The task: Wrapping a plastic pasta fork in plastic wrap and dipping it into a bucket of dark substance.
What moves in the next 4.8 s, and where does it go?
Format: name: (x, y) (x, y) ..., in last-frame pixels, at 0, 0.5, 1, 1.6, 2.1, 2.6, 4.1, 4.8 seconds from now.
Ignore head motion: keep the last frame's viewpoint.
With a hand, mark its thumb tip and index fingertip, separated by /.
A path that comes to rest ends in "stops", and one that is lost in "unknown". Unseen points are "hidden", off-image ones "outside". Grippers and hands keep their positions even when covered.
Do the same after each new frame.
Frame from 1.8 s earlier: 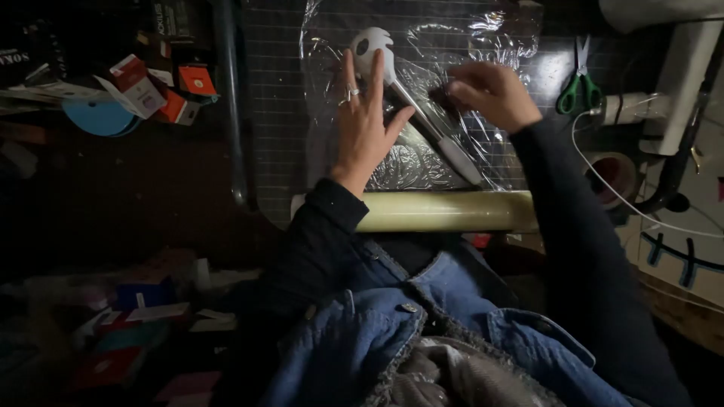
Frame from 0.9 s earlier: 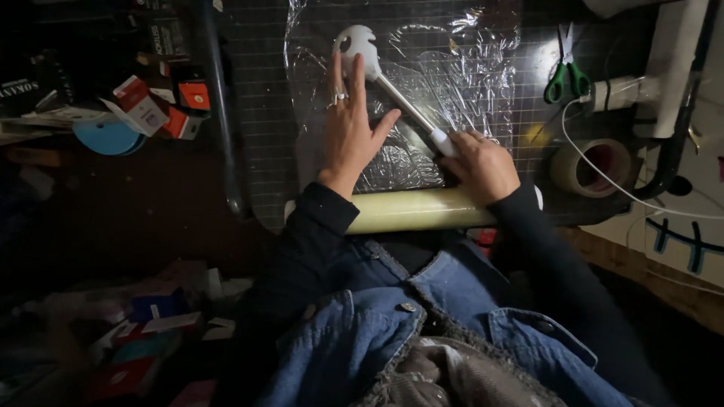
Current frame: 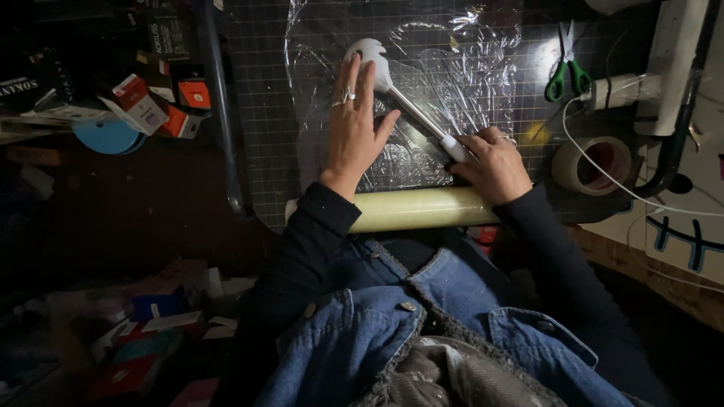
white pasta fork with metal shaft: (416, 111) (416, 115) (418, 104) (417, 102) (416, 101) (430, 107) (426, 95) (426, 95)
green-handled scissors: (568, 64) (568, 64) (568, 64) (568, 64) (568, 64) (568, 64) (575, 53) (543, 190)
left hand: (398, 110)/(372, 63) (398, 112)/(370, 64) (395, 103)/(366, 55) (394, 110)/(366, 55) (397, 126)/(368, 74) (419, 236)/(416, 182) (411, 224)/(411, 185) (394, 226)/(411, 184)
right hand: (455, 172)/(463, 139) (465, 171)/(465, 140) (471, 156)/(471, 129) (469, 157)/(472, 128) (478, 162)/(487, 132) (483, 166)/(490, 151) (572, 70)/(600, 41) (558, 207)/(573, 200)

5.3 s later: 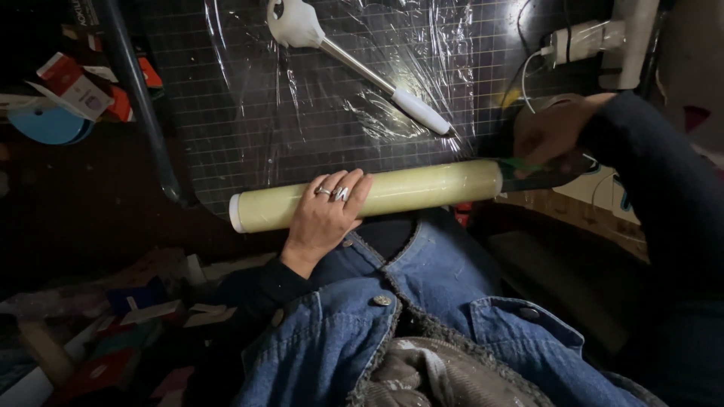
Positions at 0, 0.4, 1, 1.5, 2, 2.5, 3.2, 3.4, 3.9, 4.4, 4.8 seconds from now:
left hand: (357, 213)/(369, 173) (359, 214)/(370, 171) (362, 210)/(372, 172) (364, 206)/(373, 173) (365, 198)/(374, 173) (365, 197)/(375, 172) (368, 208)/(376, 174) (367, 208)/(377, 175) (367, 198)/(377, 173) (366, 198)/(378, 173) (366, 209)/(376, 174)
right hand: (526, 172)/(533, 174) (531, 166)/(528, 158) (523, 167)/(525, 167) (520, 162)/(515, 160) (516, 166)/(507, 144) (522, 169)/(547, 168) (507, 178)/(520, 169) (496, 174)/(531, 164) (501, 171)/(534, 175) (503, 170)/(530, 171) (515, 164)/(547, 164)

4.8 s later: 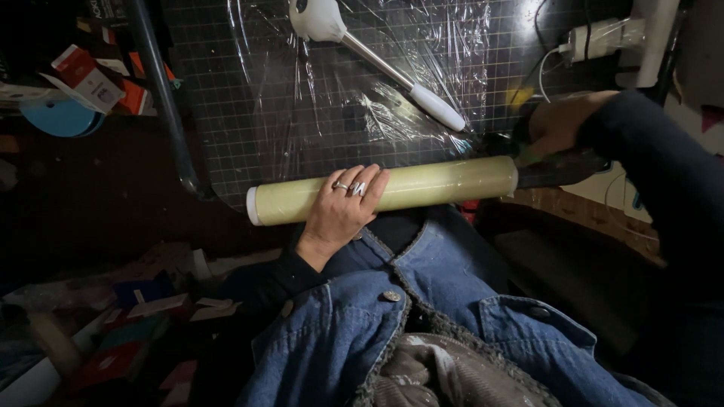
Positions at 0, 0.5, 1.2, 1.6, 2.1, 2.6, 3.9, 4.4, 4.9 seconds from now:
green-handled scissors: (516, 151) (510, 158) (508, 154) (507, 150) (504, 147) (499, 147) (481, 147) (477, 145) (467, 145)
left hand: (374, 202)/(385, 167) (375, 192)/(385, 166) (376, 188)/(385, 165) (378, 189)/(386, 167) (379, 187)/(388, 166) (380, 187)/(389, 166) (381, 186)/(393, 168) stops
right hand: (524, 161)/(556, 161) (509, 166)/(544, 169) (523, 165)/(529, 163) (523, 162)/(521, 156) (519, 161)/(521, 155) (512, 163)/(516, 156) (496, 158)/(497, 154) (490, 163)/(490, 157) (477, 158)/(476, 150)

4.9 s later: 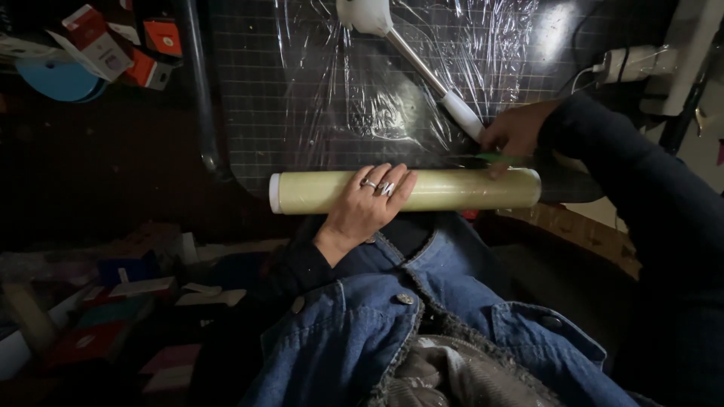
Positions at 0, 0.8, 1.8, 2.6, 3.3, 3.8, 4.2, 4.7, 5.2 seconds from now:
white pasta fork with metal shaft: (420, 68) (420, 68) (420, 68) (420, 68) (395, 107) (418, 26) (425, 22) stops
green-handled scissors: (485, 156) (477, 158) (505, 58) (498, 30) (418, 126) (444, 59) (482, 108) (493, 152) (483, 152)
right hand: (495, 170)/(492, 163) (490, 179)/(494, 168) (479, 70)/outside (481, 43)/outside (431, 126)/(425, 104) (451, 42)/(456, 35) (472, 133)/(475, 104) (511, 165)/(504, 161) (498, 171)/(505, 166)

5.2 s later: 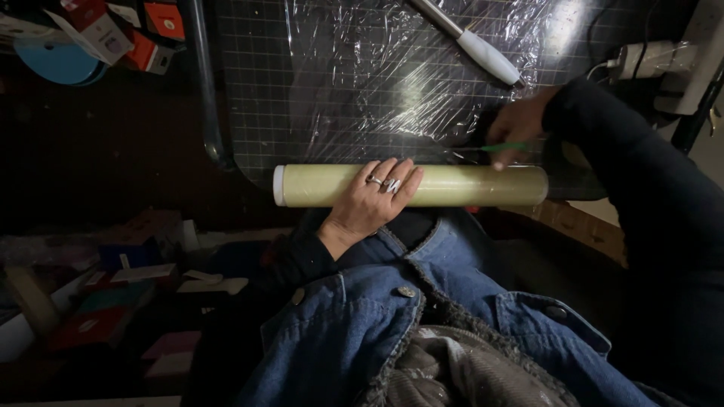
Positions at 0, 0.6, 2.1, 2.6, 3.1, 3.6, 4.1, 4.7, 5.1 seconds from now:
green-handled scissors: (486, 148) (485, 146) (443, 150) (437, 146) (432, 148) (418, 150) (434, 146) (414, 147) (401, 147)
left hand: (412, 180)/(424, 163) (411, 180)/(423, 163) (414, 183)/(424, 166) (417, 187)/(425, 173) (419, 202)/(423, 190) stops
right hand: (501, 168)/(509, 163) (496, 174)/(499, 157) (457, 172)/(471, 156) (448, 178)/(456, 159) (439, 172)/(433, 155) (433, 165)/(431, 152) (446, 173)/(457, 160) (422, 162)/(427, 149) (407, 174)/(410, 150)

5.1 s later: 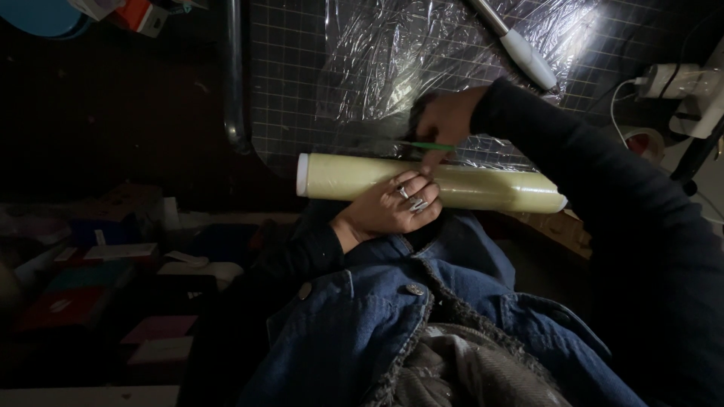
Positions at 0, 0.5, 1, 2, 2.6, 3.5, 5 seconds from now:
yellowish plastic wrap roll: (431, 184) (431, 186) (431, 185) (432, 184) (434, 179) (427, 172) (420, 123)
green-handled scissors: (419, 144) (404, 144) (387, 137) (347, 129) (441, 77) (613, 168) (560, 190)
left hand: (438, 205)/(441, 194) (438, 204)/(439, 195) (429, 200)/(439, 192) (428, 203)/(439, 193) (434, 186)/(447, 172) (416, 168)/(438, 163) (422, 136)/(433, 146)
right hand: (423, 171)/(425, 149) (417, 156)/(416, 142) (402, 164)/(397, 130) (355, 162)/(369, 135) (419, 107)/(450, 85) (577, 169)/(622, 164) (534, 198)/(579, 156)

